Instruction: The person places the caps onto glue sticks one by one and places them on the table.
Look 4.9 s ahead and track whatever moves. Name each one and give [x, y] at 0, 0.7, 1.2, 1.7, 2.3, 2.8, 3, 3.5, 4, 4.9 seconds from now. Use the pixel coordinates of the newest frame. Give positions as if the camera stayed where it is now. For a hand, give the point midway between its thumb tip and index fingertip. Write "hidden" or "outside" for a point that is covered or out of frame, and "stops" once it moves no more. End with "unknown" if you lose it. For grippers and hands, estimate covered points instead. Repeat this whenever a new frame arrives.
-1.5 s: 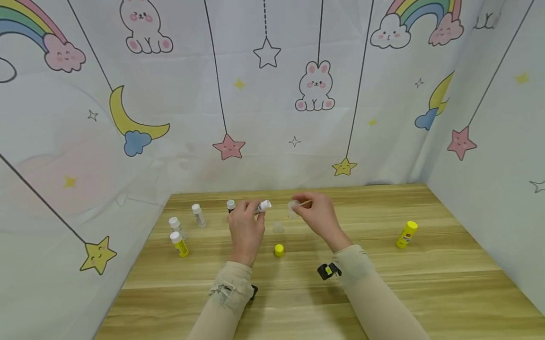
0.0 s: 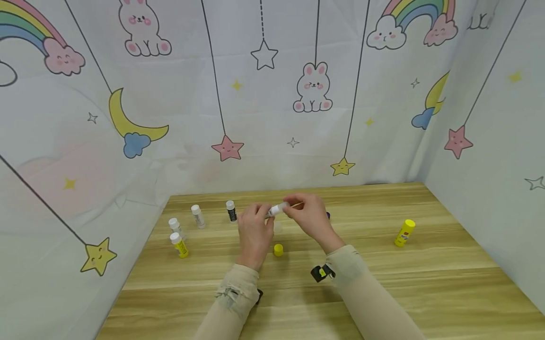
white glue stick: [272, 212] [272, 212] [272, 213] [273, 214] [275, 214] [276, 216] [276, 215] [277, 213] [284, 214] [310, 228]
clear plastic cap: [284, 206] [284, 205] [283, 207] [283, 208] [283, 209] [282, 211] [282, 211] [283, 208] [296, 206] [319, 219]
left hand: [269, 211] [270, 211] [271, 212] [271, 213] [272, 213] [273, 214] [273, 213] [274, 214] [269, 213] [243, 204]
right hand: [278, 203] [279, 203] [278, 205] [278, 206] [279, 207] [278, 209] [278, 208] [277, 207] [288, 204] [310, 215]

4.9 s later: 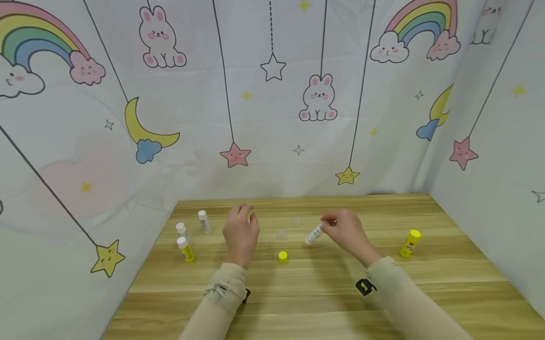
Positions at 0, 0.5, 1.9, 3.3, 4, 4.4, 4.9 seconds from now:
white glue stick: [314, 235] [328, 242] [381, 245] [391, 246] stops
clear plastic cap: [324, 226] [336, 231] [386, 235] [396, 236] hidden hidden [397, 234]
left hand: [249, 209] [240, 208] [233, 210] [238, 214] [239, 213] [240, 209] [241, 209]
right hand: [315, 222] [329, 228] [376, 230] [385, 231] [371, 219] [350, 216] [328, 219]

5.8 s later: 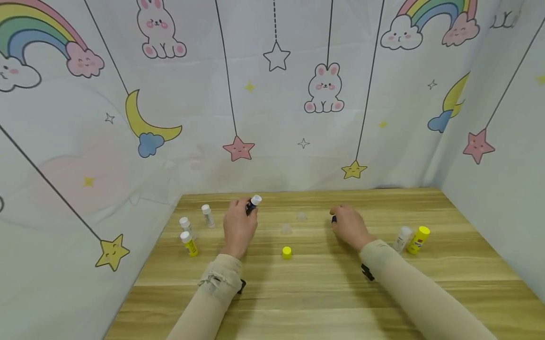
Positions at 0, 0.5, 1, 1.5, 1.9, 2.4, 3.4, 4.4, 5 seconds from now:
dark blue glue stick: [252, 205] [256, 206] [258, 207] [261, 206] [264, 207] [268, 209] [276, 212] [281, 215] [281, 216]
dark blue cap: [334, 219] [333, 220] [330, 217] [325, 215] [318, 210] [312, 209] [304, 209] [302, 210] [300, 210]
left hand: [251, 203] [255, 205] [257, 206] [259, 206] [262, 207] [265, 209] [272, 212] [278, 215] [278, 217]
right hand: [326, 217] [326, 219] [322, 216] [315, 213] [308, 209] [303, 207] [296, 208] stops

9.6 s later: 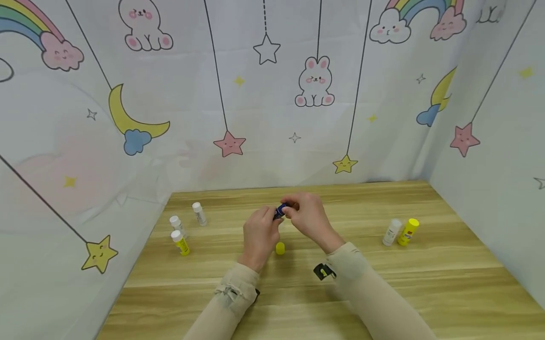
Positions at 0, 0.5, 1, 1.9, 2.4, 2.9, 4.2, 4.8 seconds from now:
dark blue glue stick: [278, 213] [278, 213] [279, 207] [326, 230] [342, 233] [352, 234] [371, 233] [373, 237]
dark blue cap: [284, 208] [284, 208] [287, 201] [333, 219] [349, 223] [358, 223] [375, 221] [378, 224]
left hand: [275, 213] [274, 214] [276, 207] [207, 198] [182, 207] [181, 211] [177, 227] [176, 235]
right hand: [278, 204] [277, 206] [281, 199] [322, 218] [338, 221] [347, 221] [364, 222] [367, 224]

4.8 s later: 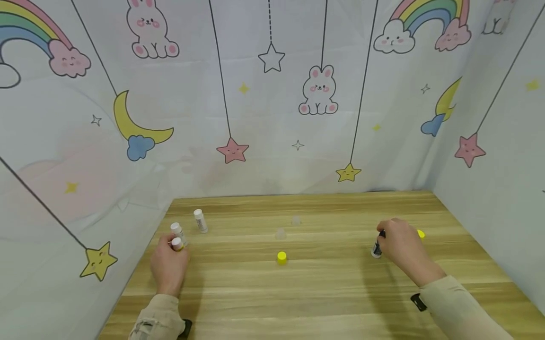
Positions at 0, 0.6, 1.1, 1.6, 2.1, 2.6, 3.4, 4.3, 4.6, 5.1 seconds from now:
yellow glue stick with white tip: [178, 247] [179, 248] [182, 239] [189, 232] [196, 230] [202, 228] [208, 229] [230, 231] [237, 233] [246, 230]
yellow cap: [282, 257] [282, 257] [282, 257] [282, 257] [282, 257] [282, 257] [279, 259] [279, 260] [282, 249] [283, 239]
left hand: [177, 241] [179, 243] [184, 236] [191, 230] [198, 227] [205, 225] [213, 227] [234, 229] [241, 231] [249, 229]
right hand: [371, 234] [372, 227] [356, 225] [333, 233] [313, 240] [295, 246] [279, 257] [278, 260] [276, 248] [275, 239]

